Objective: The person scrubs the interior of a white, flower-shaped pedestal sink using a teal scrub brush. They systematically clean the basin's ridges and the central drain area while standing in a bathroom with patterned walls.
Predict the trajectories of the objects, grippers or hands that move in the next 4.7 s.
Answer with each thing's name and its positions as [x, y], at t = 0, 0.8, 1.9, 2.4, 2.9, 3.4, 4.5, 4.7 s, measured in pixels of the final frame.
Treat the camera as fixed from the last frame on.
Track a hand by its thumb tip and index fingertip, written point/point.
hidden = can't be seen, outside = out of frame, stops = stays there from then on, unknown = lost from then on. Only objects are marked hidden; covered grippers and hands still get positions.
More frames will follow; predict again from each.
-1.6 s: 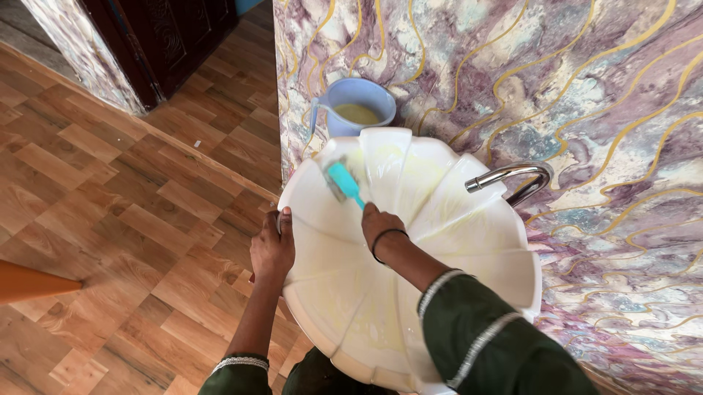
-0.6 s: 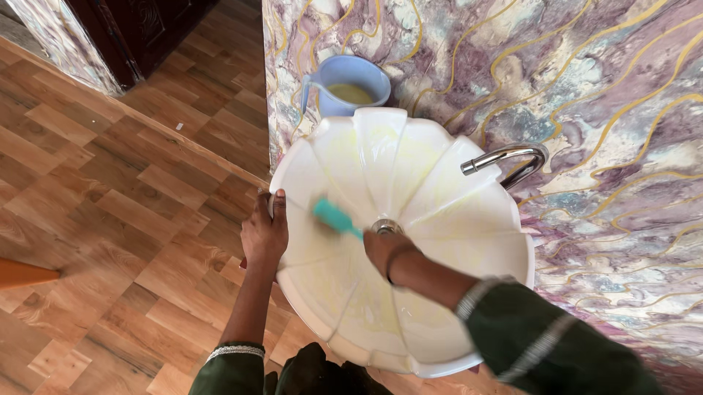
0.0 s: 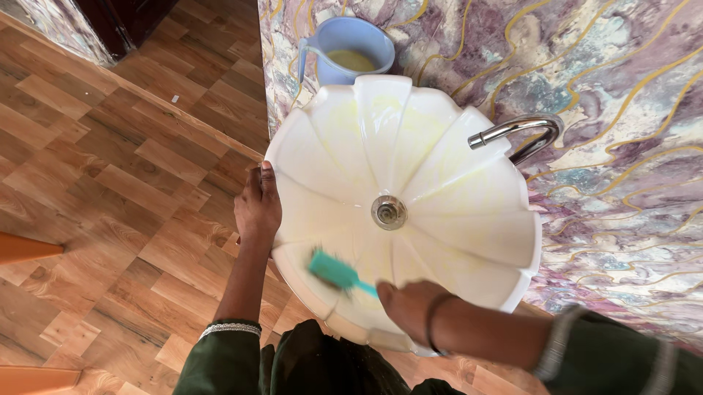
teal scrub brush: [345, 278] [345, 184] [378, 196] [358, 191] [361, 214] [363, 245] [407, 263] [399, 215]
left hand: [268, 163]/[270, 170] [256, 156]/[258, 160] [259, 154]/[259, 158] [262, 155]/[259, 158] [267, 153]/[270, 162] [268, 152]/[269, 166] [263, 152]/[263, 158] [262, 152]/[261, 157]
right hand: [412, 309]/[401, 297] [372, 222]/[370, 208] [408, 242]/[404, 224] [382, 236]/[382, 212] [396, 253]/[394, 239] [402, 282]/[398, 267] [468, 316]/[450, 281] [436, 250]/[426, 217]

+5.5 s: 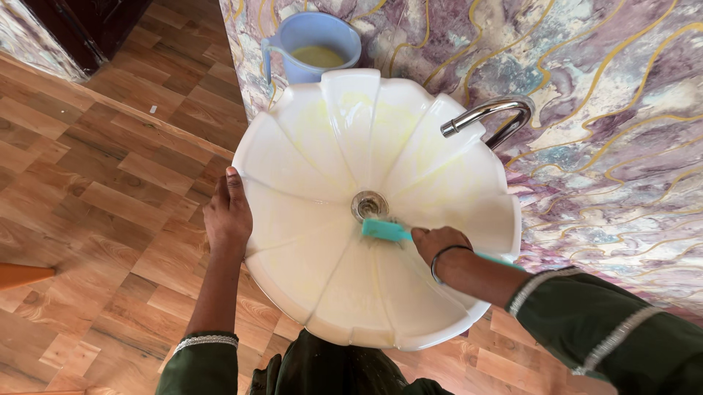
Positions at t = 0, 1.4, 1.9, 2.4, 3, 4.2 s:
teal scrub brush: [397, 233] [331, 196] [327, 182] [332, 176] [326, 188] [311, 152]
left hand: [230, 169]/[236, 175] [232, 171]/[236, 178] [235, 172]/[238, 180] [236, 179]/[237, 183] [240, 178]/[240, 184] [240, 183]/[242, 188]
right hand: [433, 257]/[423, 238] [360, 234]/[357, 217] [356, 221]/[353, 205] [357, 218]/[354, 195] [358, 232]/[353, 212] [340, 195]/[338, 181]

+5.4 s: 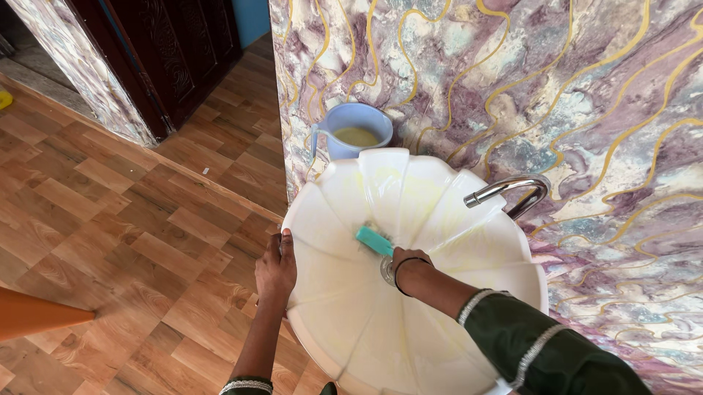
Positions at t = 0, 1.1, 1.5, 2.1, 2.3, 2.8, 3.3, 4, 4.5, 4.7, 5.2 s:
teal scrub brush: [381, 246] [374, 225] [391, 249] [383, 247] [364, 205] [354, 212] [367, 220] [365, 276] [355, 295] [367, 343] [388, 360]
left hand: [287, 230]/[287, 235] [288, 228]/[286, 232] [289, 226]/[287, 231] [290, 227]/[288, 235] [289, 226]/[286, 234] [286, 225]/[286, 233] [278, 222]/[278, 226] stops
right hand: [404, 277]/[405, 255] [398, 259]/[398, 240] [417, 289]/[414, 263] [408, 271]/[403, 254] [380, 235]/[383, 229] [373, 243]/[373, 239] [381, 245]/[383, 245] [405, 310]/[397, 295] [391, 324]/[385, 311] [421, 372]/[412, 359] outside/[435, 376]

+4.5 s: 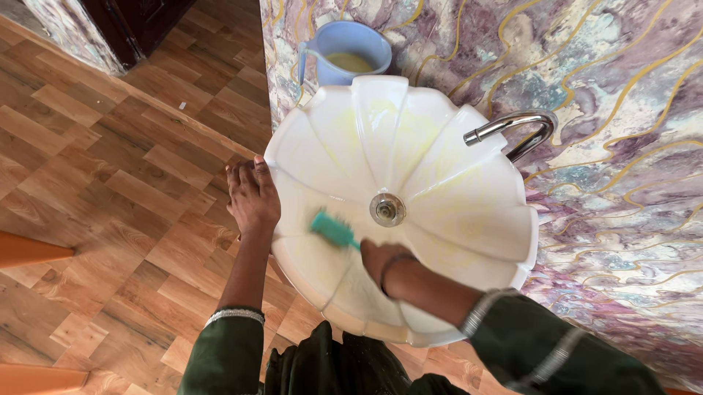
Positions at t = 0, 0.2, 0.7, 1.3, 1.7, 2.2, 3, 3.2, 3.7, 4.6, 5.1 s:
teal scrub brush: [343, 236] [354, 282] [376, 299] [375, 282] [345, 269] [340, 240] [372, 236] [377, 236] [344, 222] [338, 195] [335, 180]
left hand: [259, 159]/[255, 160] [258, 158]/[253, 161] [259, 160]/[257, 163] [258, 156]/[264, 171] [260, 156]/[265, 168] [263, 154]/[268, 167] [287, 168]/[248, 162] [355, 242]/[324, 215] [337, 255]/[331, 227] [313, 236]/[324, 209] [319, 222]/[323, 192]
right hand: [380, 265]/[374, 253] [408, 310]/[399, 298] [438, 333]/[421, 314] [429, 304]/[419, 293] [394, 294]/[390, 287] [378, 262]/[376, 259] [382, 257]/[386, 239] [375, 252]/[378, 235] [432, 230]/[434, 210] [463, 193]/[491, 166] [463, 192]/[489, 164]

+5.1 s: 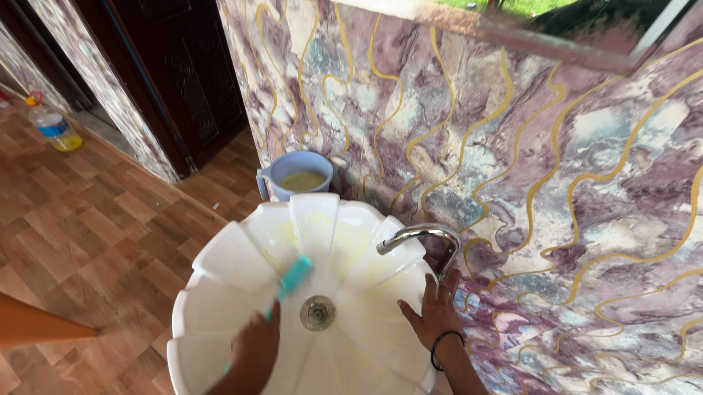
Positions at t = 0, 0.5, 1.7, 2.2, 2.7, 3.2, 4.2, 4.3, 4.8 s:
teal scrub brush: [288, 285] [290, 270] [332, 286] [337, 283] [348, 271] [351, 269] [337, 256] [337, 288] [333, 283]
left hand: [266, 328]/[273, 298] [272, 321]/[277, 287] [314, 335]/[320, 298] [314, 338]/[328, 304] [329, 324]/[340, 288] [333, 326]/[339, 289] [317, 311]/[326, 278] [316, 343]/[324, 305] [314, 336]/[322, 298]

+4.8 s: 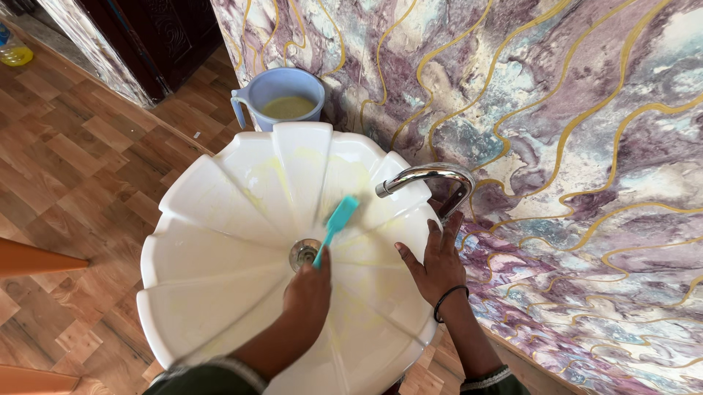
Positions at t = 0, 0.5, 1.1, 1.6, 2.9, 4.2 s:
teal scrub brush: [333, 227] [344, 221] [301, 248] [288, 251] [260, 198] [307, 220]
left hand: [313, 282]/[321, 244] [322, 277]/[329, 241] [278, 303]/[286, 267] [267, 308]/[272, 266] [246, 260]/[248, 221] [285, 273]/[291, 238]

